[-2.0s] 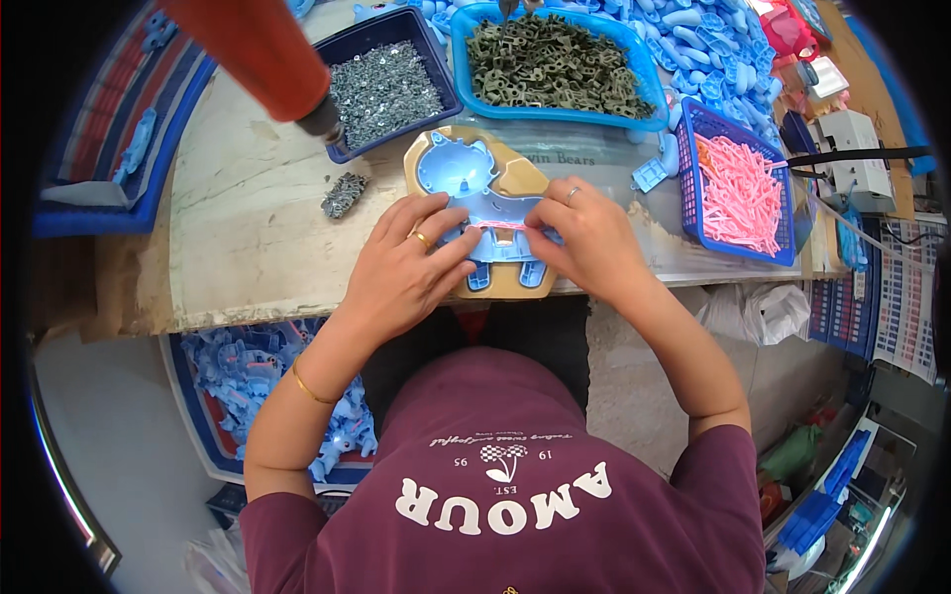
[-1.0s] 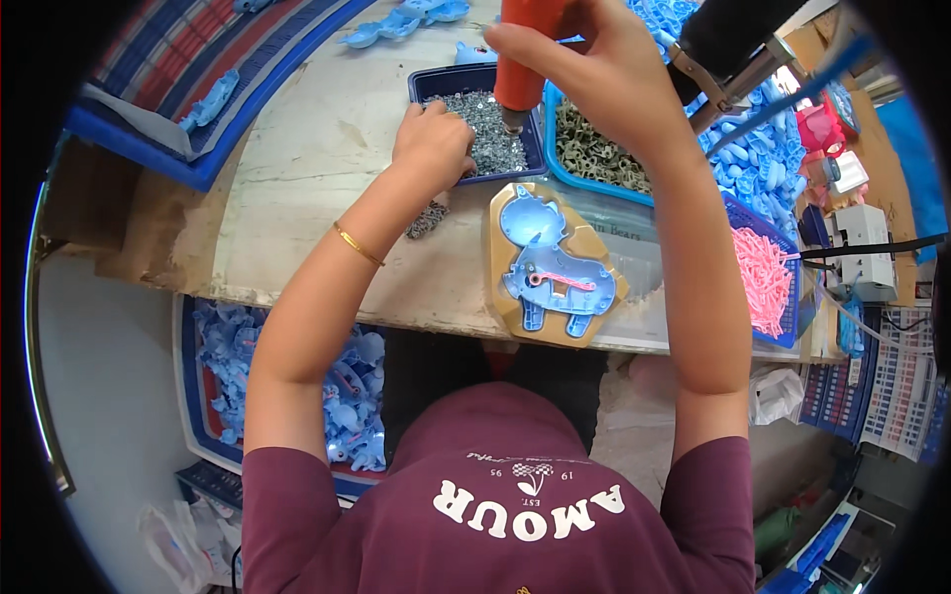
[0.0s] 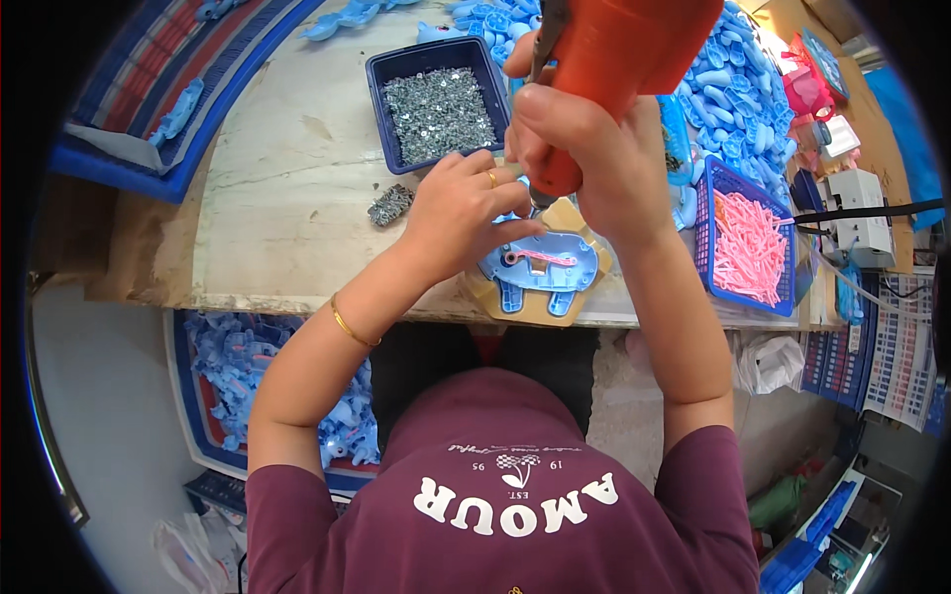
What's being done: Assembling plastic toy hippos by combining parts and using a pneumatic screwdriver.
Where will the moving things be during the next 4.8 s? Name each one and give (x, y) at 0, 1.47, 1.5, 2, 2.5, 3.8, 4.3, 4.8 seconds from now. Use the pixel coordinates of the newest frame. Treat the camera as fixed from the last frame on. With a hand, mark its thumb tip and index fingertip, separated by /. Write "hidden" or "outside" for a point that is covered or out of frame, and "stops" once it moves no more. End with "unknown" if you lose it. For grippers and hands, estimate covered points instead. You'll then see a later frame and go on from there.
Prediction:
orange electric screwdriver: (617, 67) (679, 153) (678, 154) (680, 160) (631, 122) (516, 32) stops
black pneumatic screwdriver: hidden hidden hidden hidden hidden (672, 103) (669, 34) outside
blue hippo body shell: (544, 255) (542, 237) (542, 238) (541, 239) (540, 235) (534, 249) (539, 245) (235, 382)
pink plastic lever: (541, 257) (541, 257) (541, 257) (541, 257) (541, 257) (541, 257) (567, 264) hidden
left hand: (535, 228)/(517, 210) (548, 294)/(551, 262) (548, 294)/(551, 262) (550, 290)/(548, 262) (551, 288)/(550, 258) (514, 293)/(525, 267) (505, 294)/(514, 280) (216, 393)/(204, 368)
right hand: (508, 103)/(502, 71) (599, 185)/(595, 160) (599, 186)/(596, 161) (598, 189)/(603, 172) (559, 183)/(560, 140) (602, 87)/outside unknown

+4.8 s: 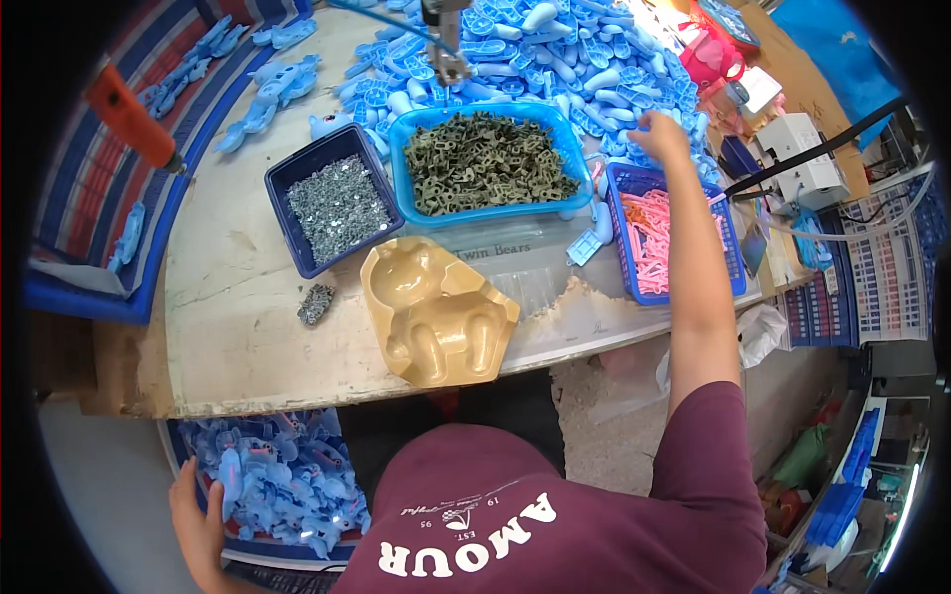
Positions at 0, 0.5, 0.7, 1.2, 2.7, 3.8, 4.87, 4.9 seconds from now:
blue hippo body shell: (128, 235) (128, 235) (128, 235) (128, 235) (128, 235) (197, 306) (438, 313) (439, 313)
blue hippo leg piece: hidden hidden hidden (581, 169) (432, 351) (425, 352) (429, 369) (429, 369)
left hand: (213, 490)/(198, 470) (399, 375)/(409, 345) (477, 382)/(490, 363) (510, 330)/(531, 295) (388, 384)/(390, 368) (235, 334)/(229, 314) (457, 360)/(442, 295) (462, 357)/(449, 292)
right hand: (626, 127)/(636, 122) (616, 141)/(614, 129) (596, 146)/(597, 130) (568, 153)/(566, 150) (436, 344)/(421, 322) (446, 333)/(433, 320) (498, 346)/(482, 288) (498, 347)/(483, 289)

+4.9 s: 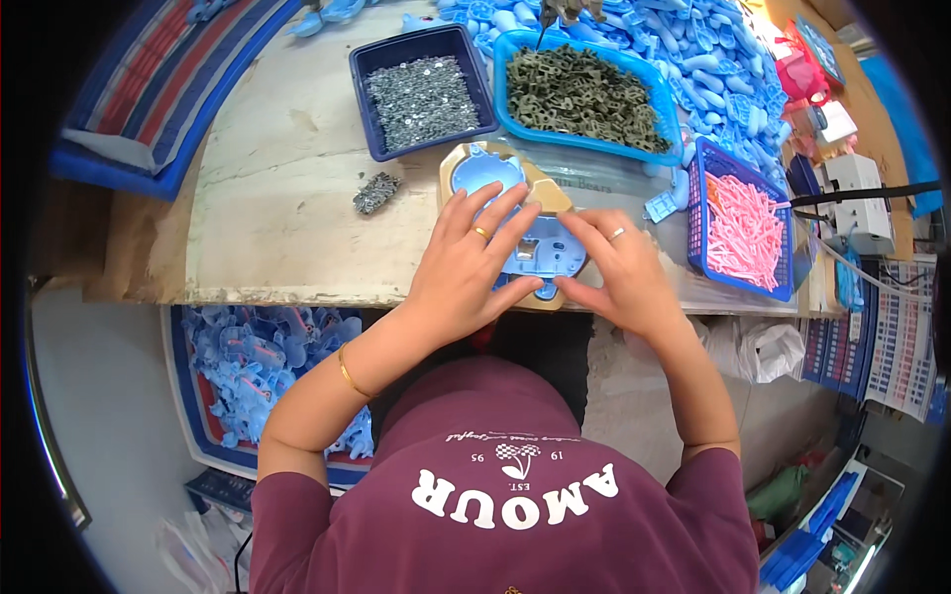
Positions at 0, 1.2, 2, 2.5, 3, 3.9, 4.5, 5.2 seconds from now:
pink plastic lever: hidden hidden hidden hidden (629, 190) (541, 245) (502, 245) (516, 240)
small dark green plastic part: hidden (594, 133) (599, 206) (600, 264) (533, 212) (523, 235) (493, 234) hidden
left hand: (528, 281)/(538, 207) (553, 239)/(548, 180) (571, 275)/(580, 256) (586, 281)/(594, 263) (524, 195)/(533, 200) (523, 217)/(529, 227) (462, 210)/(468, 199) (487, 276)/(493, 252)
right hand: (566, 279)/(569, 215) (606, 132)/(592, 136) (720, 212)/(724, 210) (732, 212)/(736, 210) (642, 207)/(635, 193) (549, 253)/(545, 234) (508, 249)/(512, 239) (526, 250)/(528, 238)

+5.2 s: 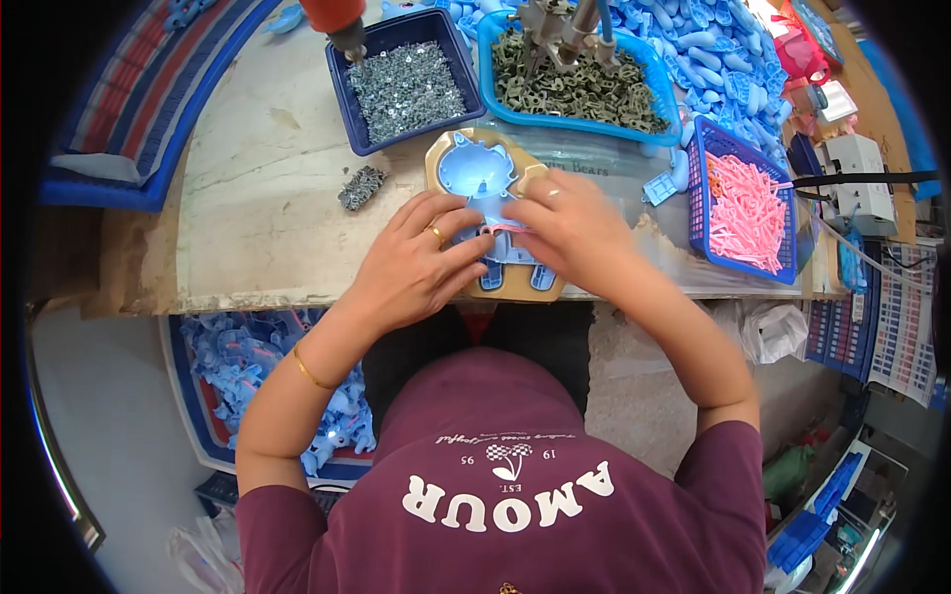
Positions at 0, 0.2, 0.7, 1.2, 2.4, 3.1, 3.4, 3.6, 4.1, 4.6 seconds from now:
orange electric screwdriver: (336, 15) (336, 15) (336, 15) outside (615, 5) (647, 109) (650, 115) (632, 102) outside outside
black pneumatic screwdriver: (562, 30) (562, 30) (562, 30) (562, 30) (562, 30) (562, 30) (562, 30) (562, 30) (562, 30) outside
left hand: (478, 268)/(483, 243) (476, 270)/(483, 244) (468, 266)/(484, 237) (408, 121)/(409, 105) (516, 202)/(499, 188) (525, 266)/(517, 239) (527, 262)/(518, 237) (523, 256)/(514, 233) (496, 262)/(505, 235) (481, 272)/(496, 244)
right hand: (518, 238)/(519, 226) (544, 240)/(551, 228) (522, 218)/(525, 194) outside (484, 79)/(485, 24) (559, 158)/(561, 117) (563, 160)/(573, 128) (550, 150)/(562, 116) outside unknown

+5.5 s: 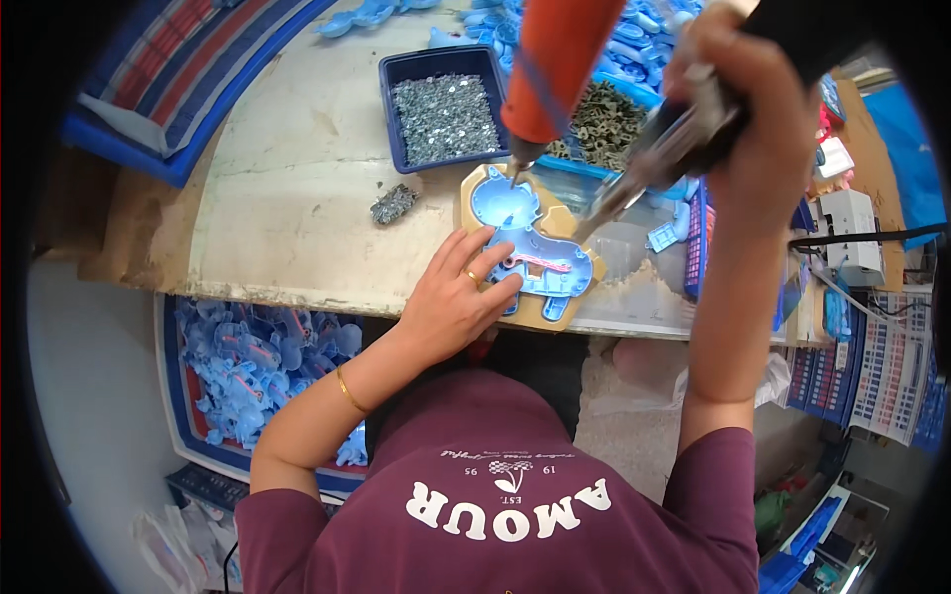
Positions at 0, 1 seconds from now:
black pneumatic screwdriver: (721, 97) outside
left hand: (506, 300)/(514, 280) (314, 324)/(316, 280)
right hand: (719, 26)/outside (683, 139)/(685, 140)

